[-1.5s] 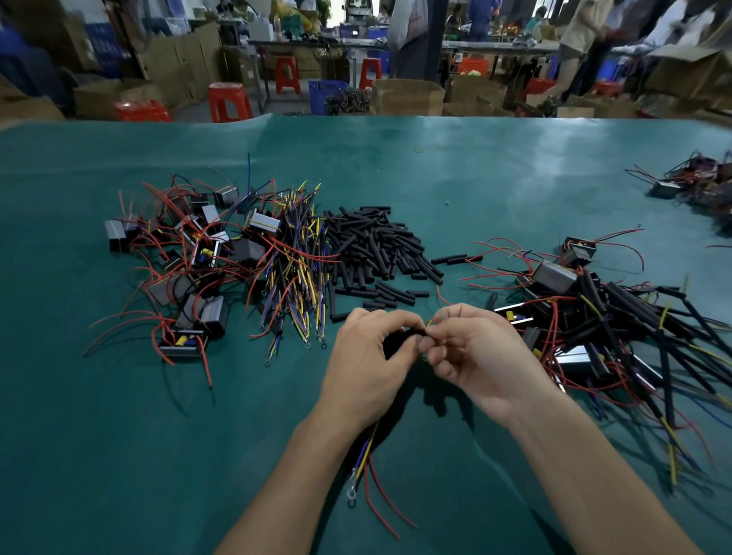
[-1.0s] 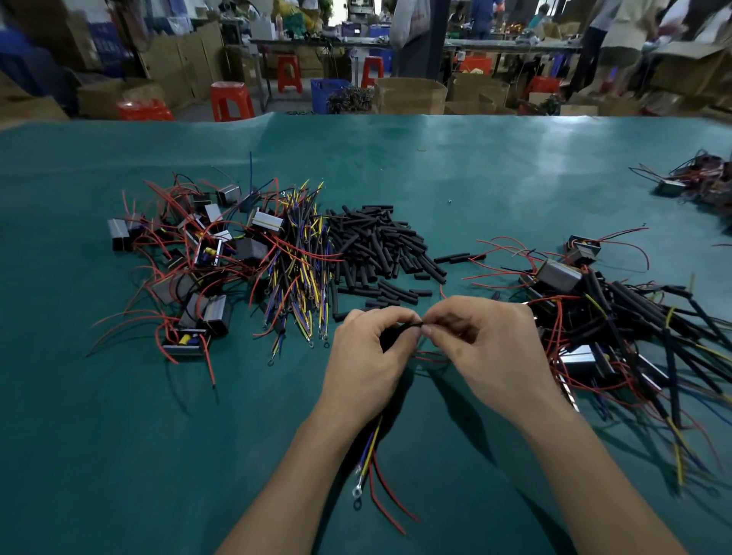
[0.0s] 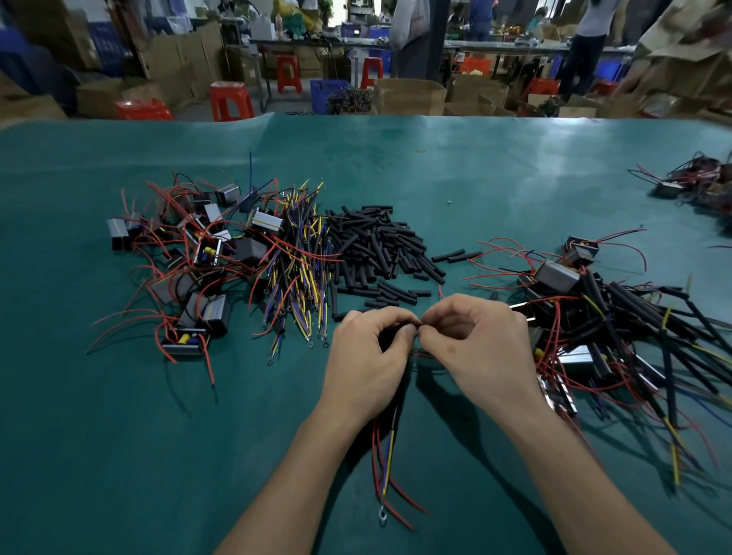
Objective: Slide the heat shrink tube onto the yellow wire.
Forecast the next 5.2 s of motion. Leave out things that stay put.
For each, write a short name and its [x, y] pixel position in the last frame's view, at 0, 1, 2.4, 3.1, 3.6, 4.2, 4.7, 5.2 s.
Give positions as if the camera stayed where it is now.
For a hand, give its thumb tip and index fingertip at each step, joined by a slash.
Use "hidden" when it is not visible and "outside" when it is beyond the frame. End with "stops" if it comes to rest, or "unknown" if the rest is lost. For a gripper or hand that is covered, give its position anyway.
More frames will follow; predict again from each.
black-sleeved yellow and blue wire pair: [397, 412] [411, 412] [415, 414] [407, 413] stops
left hand: [410, 326]/[421, 322] [406, 323]/[417, 319] [422, 332]/[425, 318] [417, 327]/[422, 323] [419, 333]/[422, 327] [426, 335]/[431, 326] [416, 333]/[424, 323] [415, 333]/[421, 328]
right hand: [424, 334]/[423, 331] [419, 330]/[414, 323] [427, 329]/[421, 317] [422, 322]/[421, 330] [429, 329]/[428, 338] [429, 325]/[441, 349] [431, 336]/[419, 327] [425, 332]/[423, 334]

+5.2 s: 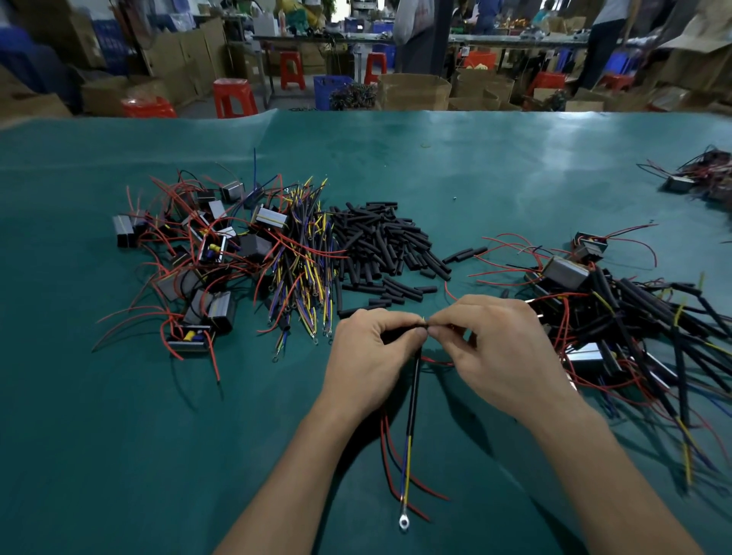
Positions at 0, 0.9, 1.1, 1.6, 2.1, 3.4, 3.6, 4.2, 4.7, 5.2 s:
black-sleeved yellow and blue wire pair: [412, 410] [408, 409] [413, 412] [410, 418] [407, 413] [384, 431] [381, 431] [376, 430] stops
left hand: [422, 330]/[428, 325] [421, 330]/[428, 326] [420, 331]/[428, 328] [418, 339]/[430, 326] [412, 328]/[411, 323] [422, 326]/[423, 334] [424, 328]/[424, 332] [426, 328]/[414, 325] [420, 324]/[418, 325] [412, 317]/[421, 322]
right hand: [432, 329]/[430, 331] [438, 334]/[430, 324] [435, 330]/[428, 327] [433, 334]/[444, 351] [444, 329]/[429, 329] [427, 326]/[432, 309] [426, 323]/[432, 309] [426, 326]/[431, 308] [425, 326]/[430, 311] [425, 327]/[423, 312]

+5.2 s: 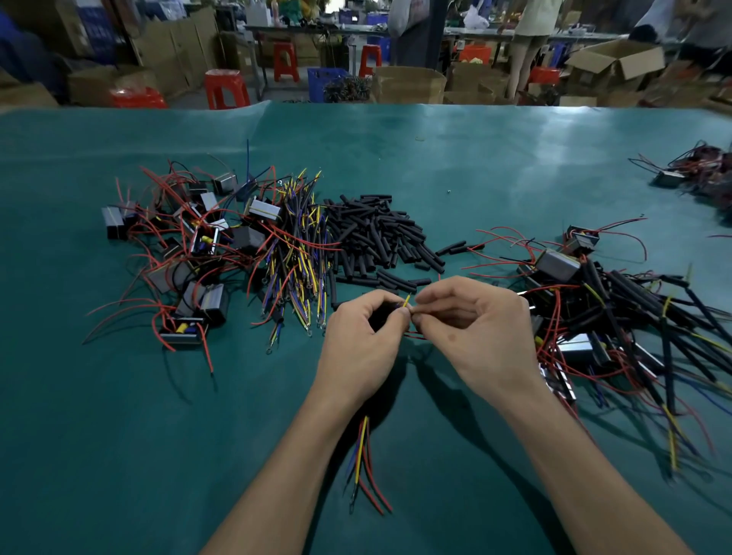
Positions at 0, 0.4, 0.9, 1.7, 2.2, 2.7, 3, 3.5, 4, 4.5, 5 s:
black-sleeved yellow and blue wire pair: [366, 418] [362, 420] [363, 421] [365, 423] [371, 418] [367, 421] [366, 421] [368, 420] [368, 421] [371, 425] [371, 432]
small module with red wires: [382, 320] [380, 322] [382, 321] [384, 323] [381, 320] [384, 323] [385, 324] [384, 322] [386, 325] [394, 330] [398, 335]
left hand: [406, 309]/[414, 313] [407, 314]/[412, 313] [412, 318]/[413, 315] [411, 317]/[414, 319] [403, 307]/[406, 311] [405, 315]/[412, 315] [404, 317]/[411, 315] [409, 315]/[412, 319] [407, 319]/[412, 317] [421, 324]/[417, 325] [425, 335]/[423, 331]
right hand: [419, 318]/[417, 303] [410, 323]/[421, 302] [412, 325]/[426, 301] [417, 328]/[424, 304] [417, 321]/[420, 305] [419, 320]/[415, 306] [417, 320]/[414, 305] [410, 319]/[419, 306] [419, 325]/[414, 312] [432, 324]/[423, 310] [430, 330]/[430, 319]

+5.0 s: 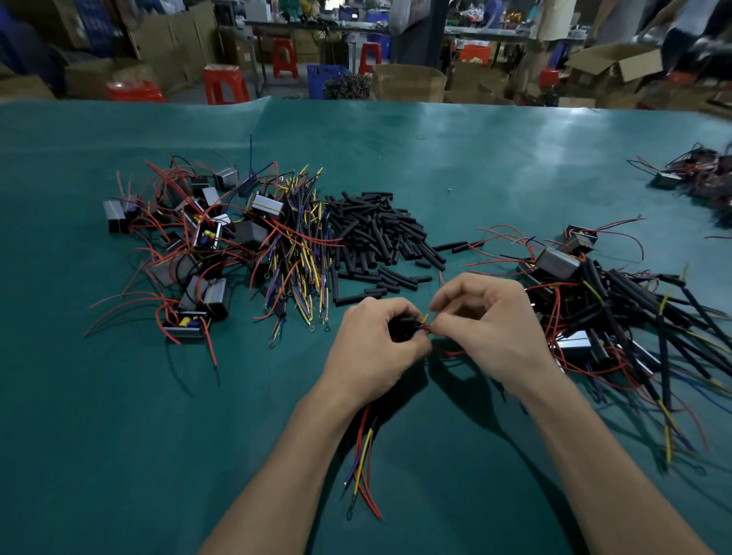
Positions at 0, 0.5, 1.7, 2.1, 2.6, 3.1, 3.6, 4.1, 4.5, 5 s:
black-sleeved yellow and blue wire pair: [373, 426] [371, 422] [374, 417] [373, 417] [372, 412] [361, 416] [361, 421] [358, 409] [358, 414] [361, 408]
small module with red wires: [400, 331] [394, 326] [393, 323] [392, 321] [388, 317] [387, 320] [392, 326] [377, 312] [382, 317] [377, 312]
left hand: [427, 331]/[425, 326] [422, 326]/[422, 330] [418, 318]/[417, 326] [421, 315]/[418, 325] [417, 312]/[419, 320] [415, 320]/[419, 327] [418, 325]/[421, 330] [409, 309]/[414, 316] [411, 316]/[415, 322] [401, 308]/[407, 315]
right hand: [432, 325]/[432, 314] [426, 327]/[429, 326] [423, 314]/[427, 323] [430, 313]/[435, 320] [425, 318]/[429, 319] [421, 317]/[423, 321] [424, 329]/[440, 341] [416, 310]/[416, 306] [425, 314]/[428, 330] [421, 320]/[418, 306]

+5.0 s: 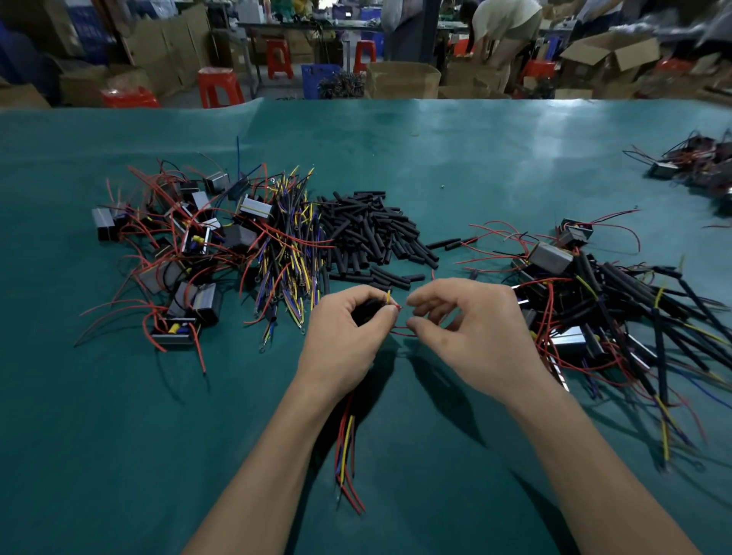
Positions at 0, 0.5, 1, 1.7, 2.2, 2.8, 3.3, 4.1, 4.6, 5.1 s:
black-sleeved yellow and blue wire pair: [352, 412] [353, 420] [407, 378] [479, 368] [504, 385] [511, 393] [515, 390] [515, 391] [514, 389] [517, 396]
small module with red wires: [367, 314] [378, 322] [387, 350] [392, 332] [399, 339] [410, 347] [399, 336] [393, 338] [395, 335] [386, 336]
short black heat shrink tube: hidden hidden hidden [396, 306] [420, 313] [428, 322] [415, 316] [417, 318] [412, 313] [410, 324]
left hand: [392, 309]/[398, 316] [409, 317]/[409, 323] [390, 307]/[400, 296] [388, 312]/[398, 300] [400, 315]/[414, 303] [409, 327]/[420, 314] [403, 326]/[404, 308] [388, 321]/[411, 307] [384, 325]/[412, 303] [369, 333]/[412, 316]
right hand: [412, 320]/[408, 307] [419, 318]/[418, 331] [424, 292]/[423, 299] [428, 314]/[434, 288] [441, 324]/[436, 303] [451, 328]/[437, 309] [433, 315]/[439, 299] [437, 319]/[439, 306] [436, 317]/[442, 305] [427, 326]/[428, 315]

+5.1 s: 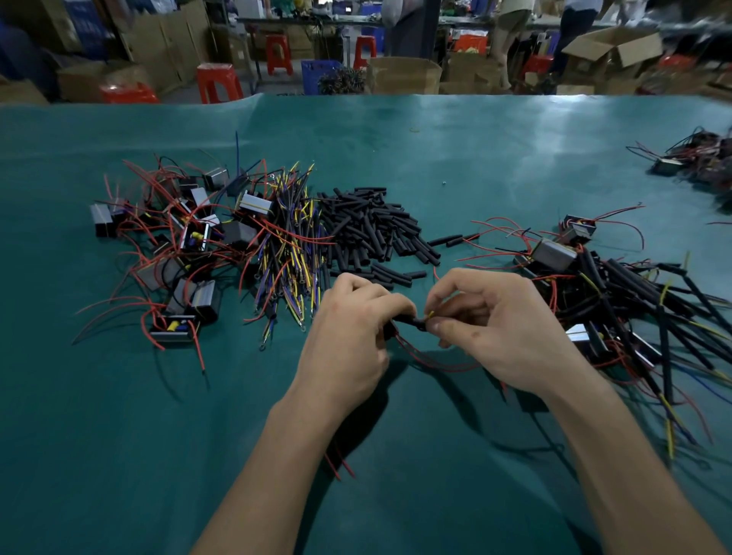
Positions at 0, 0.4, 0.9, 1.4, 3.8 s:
black-sleeved yellow and blue wire pair: [520, 395] [519, 398] [522, 404] [522, 401] [704, 265]
small module with red wires: [388, 334] [400, 347] [407, 353] [409, 348] [601, 249]
left hand: [371, 331]/[414, 314] [389, 326]/[419, 304] [406, 328]/[411, 321] [409, 324]/[399, 324] [402, 309]/[404, 271]
right hand: [429, 324]/[430, 313] [431, 342]/[425, 320] [423, 327]/[425, 324] [432, 317]/[433, 316] [633, 244]/[666, 245]

